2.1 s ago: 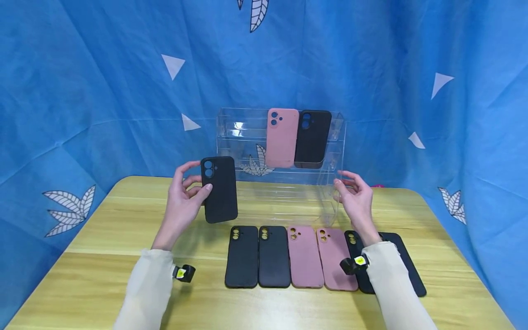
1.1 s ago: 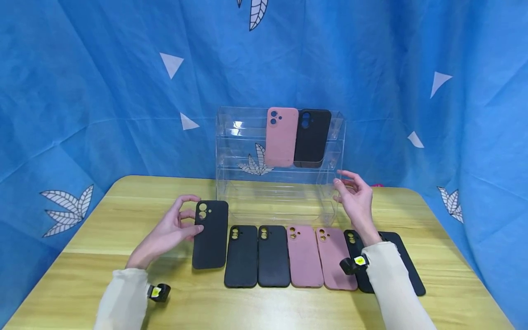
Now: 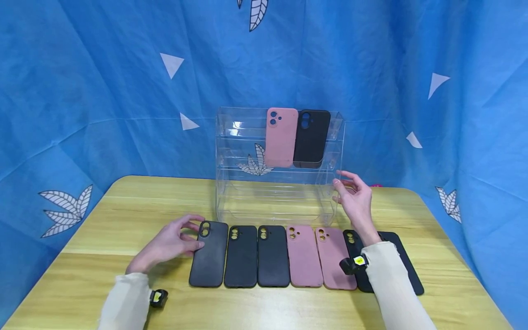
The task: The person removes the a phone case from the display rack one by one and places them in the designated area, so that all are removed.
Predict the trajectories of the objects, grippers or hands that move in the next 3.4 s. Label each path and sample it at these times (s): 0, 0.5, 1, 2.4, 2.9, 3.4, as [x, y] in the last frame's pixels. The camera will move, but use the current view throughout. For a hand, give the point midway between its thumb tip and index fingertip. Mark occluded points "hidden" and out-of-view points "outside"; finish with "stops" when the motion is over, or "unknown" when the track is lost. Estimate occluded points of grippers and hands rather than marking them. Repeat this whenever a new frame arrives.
black phone case: [209, 254] [211, 255] [222, 262] stops
left hand: [208, 231] [209, 234] [208, 232] [252, 152] [265, 137] [272, 135]

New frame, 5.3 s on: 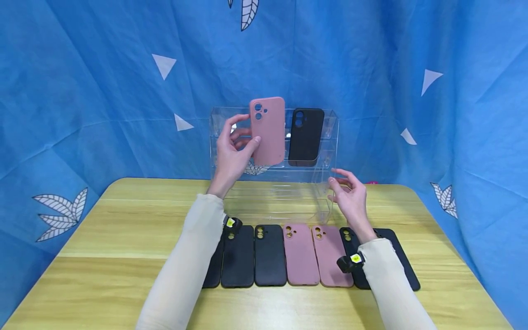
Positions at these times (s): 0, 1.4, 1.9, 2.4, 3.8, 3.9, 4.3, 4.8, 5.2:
pink phone case: [268, 131] [238, 173] [216, 192] [201, 207] [170, 250] [171, 251] stops
left hand: [255, 127] [227, 166] [207, 179] [194, 190] [171, 230] [172, 232] [172, 236] [171, 235] [181, 209]

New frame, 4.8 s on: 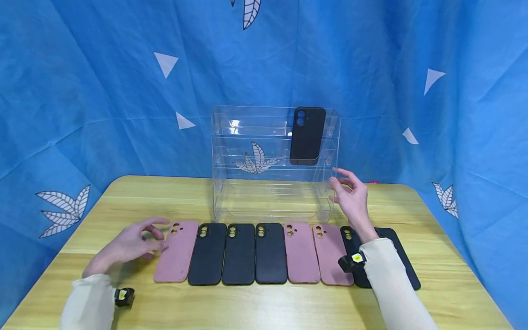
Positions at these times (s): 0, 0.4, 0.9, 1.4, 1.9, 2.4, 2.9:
left hand: [173, 232] [183, 207] [200, 186] [227, 168] [254, 155] [275, 146] [286, 137]

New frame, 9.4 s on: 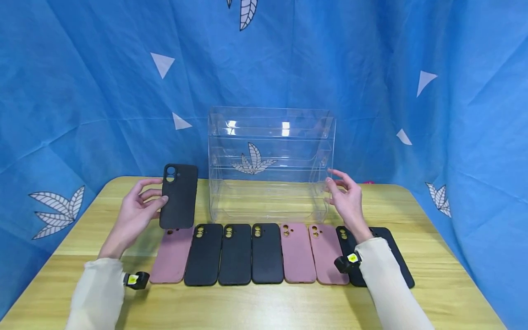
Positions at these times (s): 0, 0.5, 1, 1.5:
black phone case: [178, 196] [163, 215] [143, 236] [141, 248]
left hand: [169, 188] [156, 201] [140, 219] [136, 232]

